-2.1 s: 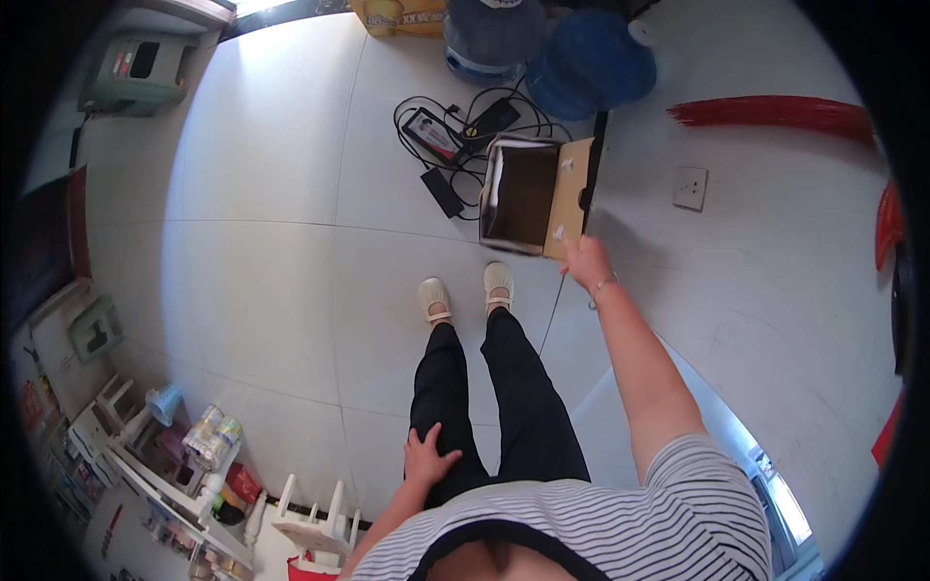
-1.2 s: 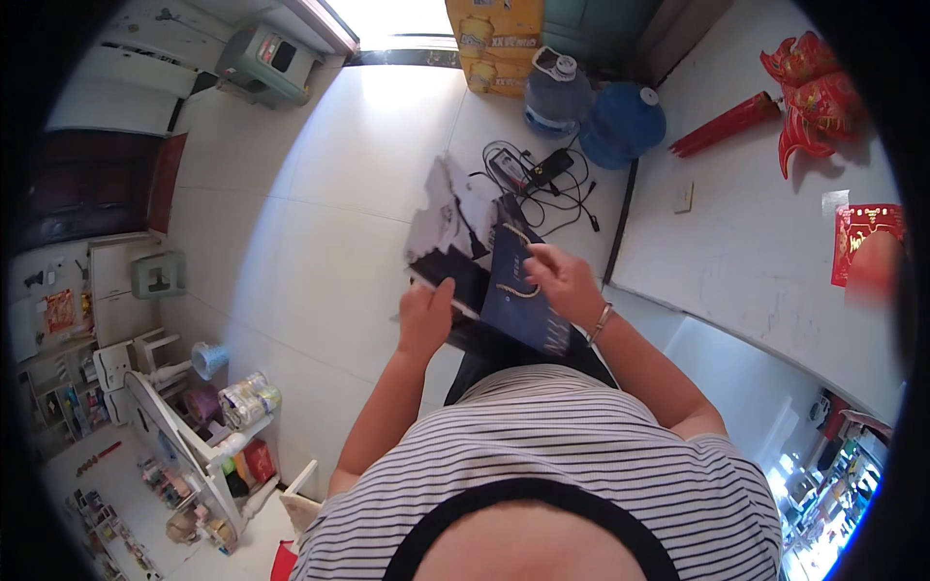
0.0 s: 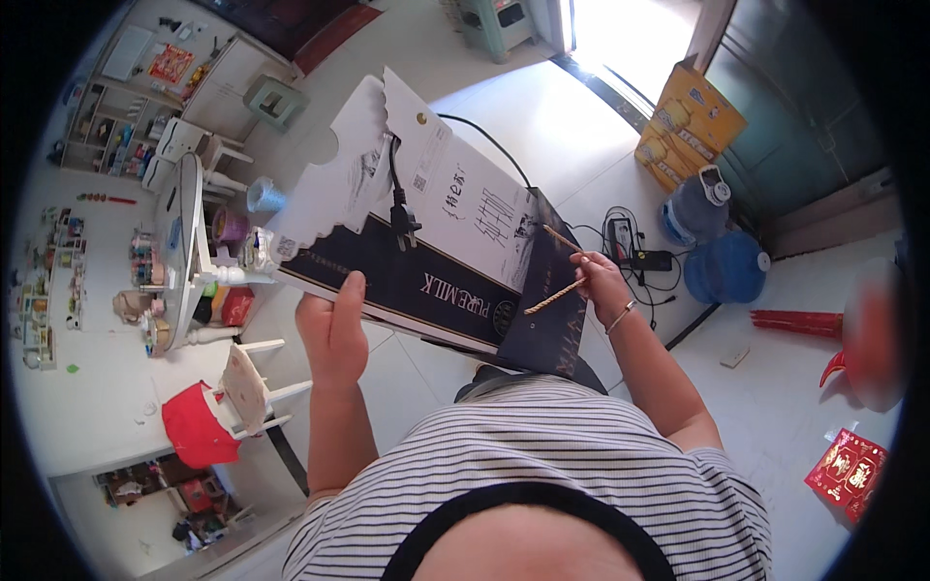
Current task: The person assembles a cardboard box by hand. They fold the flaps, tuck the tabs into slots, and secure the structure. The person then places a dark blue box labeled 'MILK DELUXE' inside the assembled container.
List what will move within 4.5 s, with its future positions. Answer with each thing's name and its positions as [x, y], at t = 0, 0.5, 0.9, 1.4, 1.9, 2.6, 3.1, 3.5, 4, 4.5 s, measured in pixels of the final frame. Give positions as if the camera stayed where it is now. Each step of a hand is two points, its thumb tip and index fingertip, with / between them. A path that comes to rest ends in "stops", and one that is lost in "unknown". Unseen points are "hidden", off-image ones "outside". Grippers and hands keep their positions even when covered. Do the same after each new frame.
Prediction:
white and navy cardboard milk box: [410, 232] [229, 327] [212, 371] [235, 307] [258, 249] [264, 248] [271, 241] [248, 242] [197, 284] [175, 286]
dark blue MILK DELUXE paper bag: [549, 298] [462, 297] [371, 323] [373, 234] [419, 217] [696, 298] [500, 237] [340, 201] [263, 223] [225, 233]
black power cord with plug: [458, 122] [328, 185] [360, 295] [405, 246] [446, 198] [453, 294] [453, 294] hidden hidden hidden
golden rope handle: [564, 279] [483, 259] [354, 284] [406, 231] [458, 227] [793, 273] [455, 210] [365, 209] [276, 223] [219, 236]
golden rope handle: hidden hidden hidden [342, 211] [394, 196] [754, 210] [427, 192] [306, 211] [248, 226] [210, 236]
left hand: [355, 281]/[360, 268] [194, 351]/[192, 334] [215, 391]/[215, 374] [241, 329]/[238, 328] [269, 255]/[263, 265] [249, 245]/[247, 256] [252, 260]/[252, 267] [261, 278]/[257, 277] [240, 321]/[231, 309] [214, 320]/[205, 313]
right hand: [582, 260]/[573, 259] [497, 233]/[490, 245] [329, 279]/[326, 256] [384, 206]/[388, 210] [454, 179]/[458, 189] [884, 211]/[871, 188] [532, 169]/[524, 174] [350, 168]/[354, 192] [254, 236]/[259, 240] [211, 243]/[218, 252]

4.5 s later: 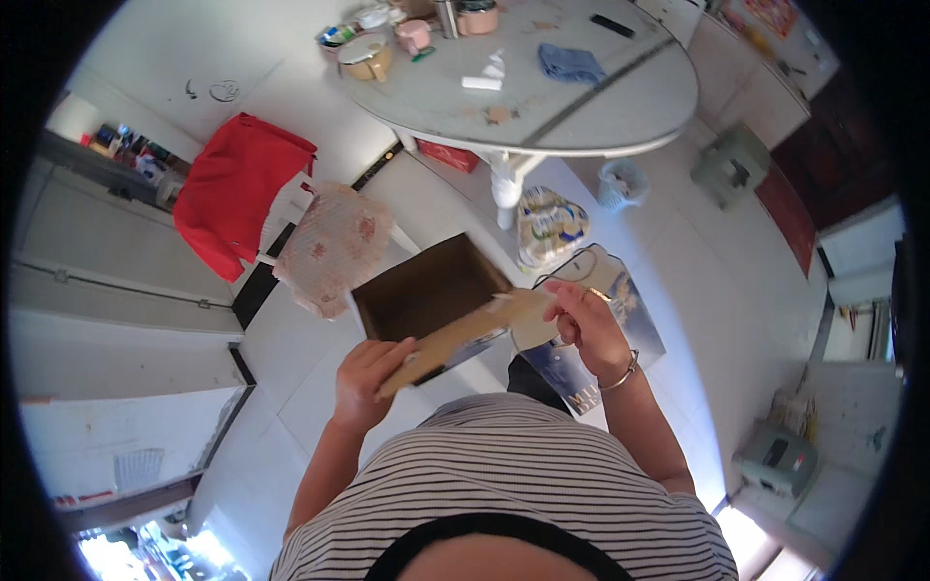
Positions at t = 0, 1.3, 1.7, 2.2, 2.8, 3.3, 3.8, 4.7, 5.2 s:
white and navy cardboard milk box: [443, 308] [252, 255] [248, 239] [221, 205] hidden hidden hidden hidden hidden
dark blue MILK DELUXE paper bag: [589, 331] [275, 224] [286, 204] [274, 178] [216, 203] [211, 200] [219, 217] [220, 224] [218, 240]
golden rope handle: [581, 302] [292, 187] [306, 184] [265, 152] [244, 165] [232, 179] [220, 182] [239, 194] [249, 202]
golden rope handle: [578, 264] [258, 244] [266, 210] [250, 189] [184, 219] [183, 228] [195, 248] [201, 255] [196, 269]
left hand: [404, 369]/[410, 342] [291, 271]/[291, 277] [294, 268]/[281, 275] [303, 191]/[302, 194] [261, 190]/[249, 189] [207, 193]/[208, 188] [222, 203]/[220, 201] [242, 218]/[242, 216] [237, 224]/[233, 221]
right hand: [564, 288]/[545, 287] [297, 179]/[298, 188] [295, 170]/[296, 179] [265, 140]/[263, 148] [227, 159]/[232, 158] [213, 176]/[217, 176] [217, 192]/[215, 185] [243, 202]/[238, 195] [244, 209]/[242, 203]

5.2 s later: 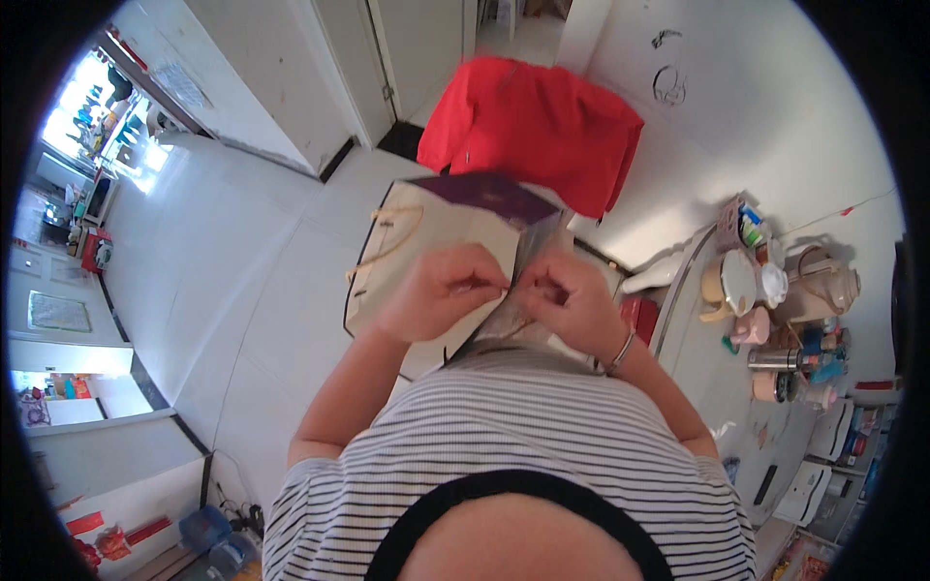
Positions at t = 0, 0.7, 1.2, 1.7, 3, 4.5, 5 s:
dark blue MILK DELUXE paper bag: [458, 261] [449, 254] [445, 258] [441, 264] [468, 242] [516, 191] [505, 242]
golden rope handle: [530, 305] [518, 323] [522, 300] [524, 294] [534, 303] [528, 282] [577, 311]
golden rope handle: [400, 235] [390, 254] [396, 236] [388, 236] [431, 212] [446, 158] [450, 220]
left hand: [492, 297]/[494, 291] [494, 322]/[498, 314] [498, 283]/[505, 279] [491, 286]/[494, 279] [511, 298]/[515, 293] [530, 173]/[516, 164] [557, 300]/[562, 282]
right hand: [517, 300]/[527, 287] [517, 329]/[526, 313] [519, 291]/[527, 280] [516, 289]/[522, 275] [524, 309]/[534, 293] [527, 288]/[537, 273] [589, 281]/[588, 279]

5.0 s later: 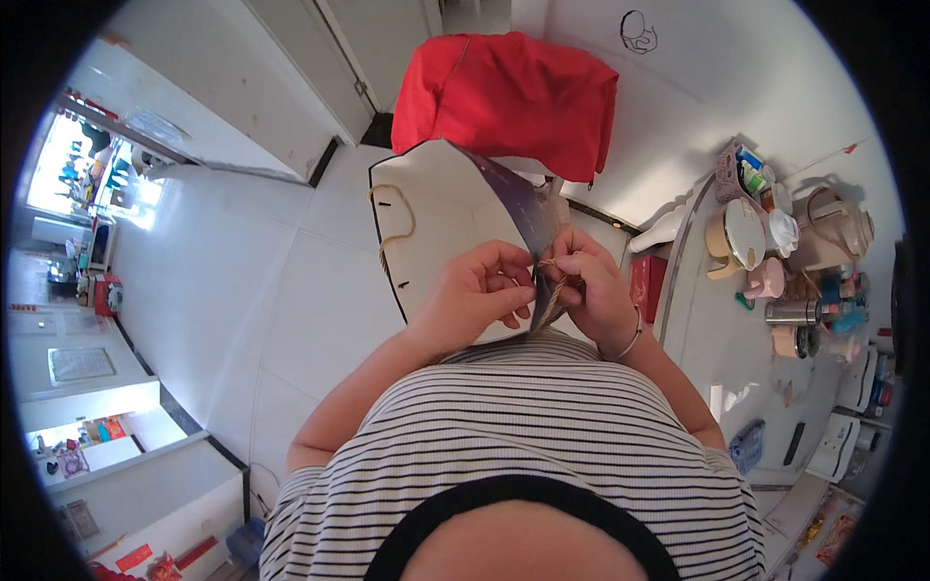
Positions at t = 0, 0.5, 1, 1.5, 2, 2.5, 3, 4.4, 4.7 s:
dark blue MILK DELUXE paper bag: [462, 232] [447, 228] [447, 231] [438, 233] [445, 232] [435, 245] [473, 242] [454, 227] [482, 212]
golden rope handle: [552, 295] [560, 301] [561, 293] [572, 295] [568, 309] [566, 316] [591, 299] hidden hidden
golden rope handle: [400, 221] [390, 231] [392, 230] [385, 238] [391, 238] [371, 250] [413, 232] [486, 198] [475, 204]
left hand: [527, 286]/[531, 265] [530, 284]/[535, 285] [531, 282]/[535, 292] [521, 278]/[524, 288] [525, 287]/[526, 289] [523, 285]/[526, 288] [550, 322]/[557, 302] [481, 212]/[467, 193] [442, 164]/[442, 159]
right hand: [562, 260]/[561, 258] [564, 279]/[549, 268] [564, 284]/[548, 266] [553, 290]/[552, 281] [559, 284]/[558, 286] [564, 297]/[567, 304] [581, 235]/[590, 240] [454, 250]/[462, 231] [458, 224]/[464, 206]

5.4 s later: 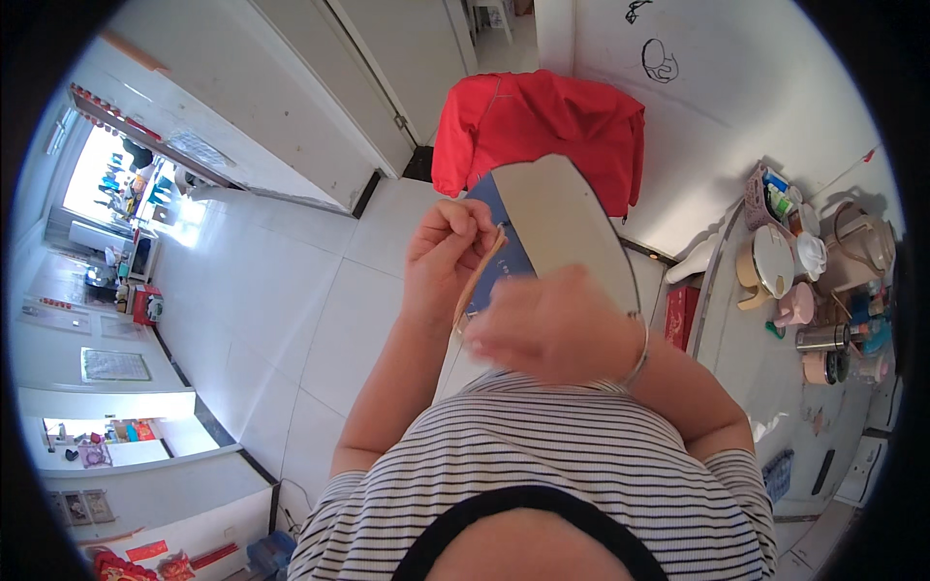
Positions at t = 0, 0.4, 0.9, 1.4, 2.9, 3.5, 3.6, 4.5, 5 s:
white and navy cardboard milk box: hidden [489, 221] [489, 221] [516, 243] [491, 256] stops
dark blue MILK DELUXE paper bag: [545, 247] [537, 276] [561, 296] [575, 331] [560, 322] [565, 328] [563, 328] [573, 343] [573, 343]
golden rope handle: hidden [567, 330] [607, 361] [627, 378] hidden hidden hidden hidden hidden
golden rope handle: [477, 276] hidden hidden hidden hidden [606, 342] [603, 345] [622, 343] [623, 342]
left hand: [481, 228]/[476, 230] [519, 305]/[516, 291] [538, 327]/[543, 283] [476, 282]/[456, 250] [555, 339]/[554, 321] [597, 304]/[598, 306] [597, 305]/[597, 308] [604, 312]/[604, 313] [603, 313]/[602, 314]
right hand: [501, 322]/[506, 315] [571, 261]/[576, 278] [581, 299]/[587, 318] [629, 337]/[635, 345] [614, 324]/[617, 309] [607, 303]/[607, 300] [607, 305]/[607, 302] [607, 307]/[606, 311] [608, 311]/[606, 314]

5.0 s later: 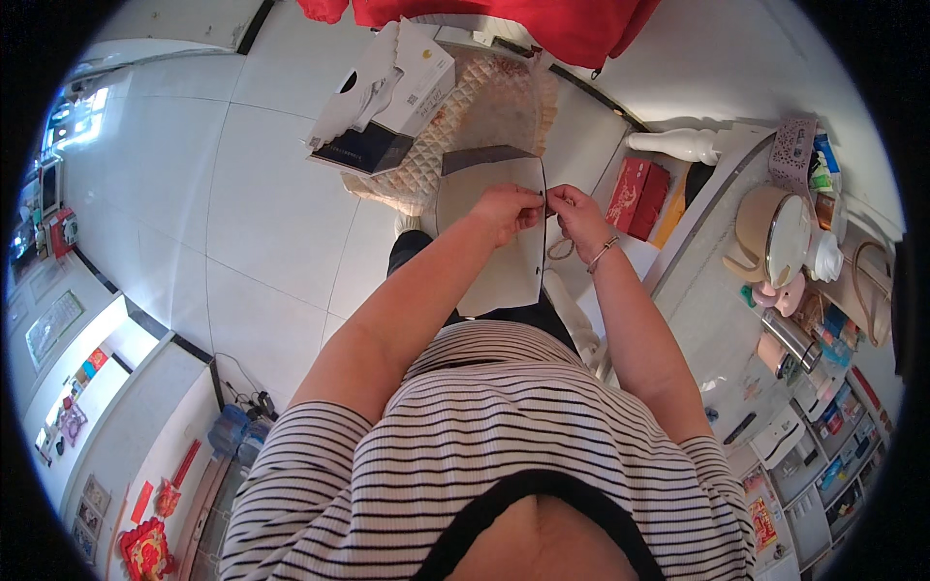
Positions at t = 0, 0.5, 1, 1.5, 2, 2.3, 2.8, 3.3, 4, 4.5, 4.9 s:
dark blue MILK DELUXE paper bag: [491, 232] [490, 234] [491, 232] [486, 228] [481, 219] [482, 222] [479, 223] [484, 224] [506, 225] [494, 206] [489, 190]
golden rope handle: [559, 244] [568, 245] [570, 242] [564, 241] [561, 278] [542, 266] [537, 273] [537, 276] [536, 282] [574, 255] [717, 328]
left hand: [539, 197]/[538, 198] [540, 211]/[537, 207] [535, 208]/[536, 202] [538, 216]/[527, 205] [540, 227]/[523, 231] [529, 247]/[520, 254] [523, 273]/[523, 273] [519, 280]/[522, 277] [517, 285]/[519, 280] [507, 256]/[502, 244] [488, 237]/[482, 225]
right hand: [547, 197]/[544, 199] [547, 205]/[547, 205] [547, 204]/[546, 203] [540, 195]/[539, 192] [543, 266]/[538, 246] [533, 271]/[535, 263] [535, 276]/[535, 271] [531, 280]/[530, 277] [526, 286]/[528, 282] [585, 255]/[585, 255] [711, 317]/[720, 315]

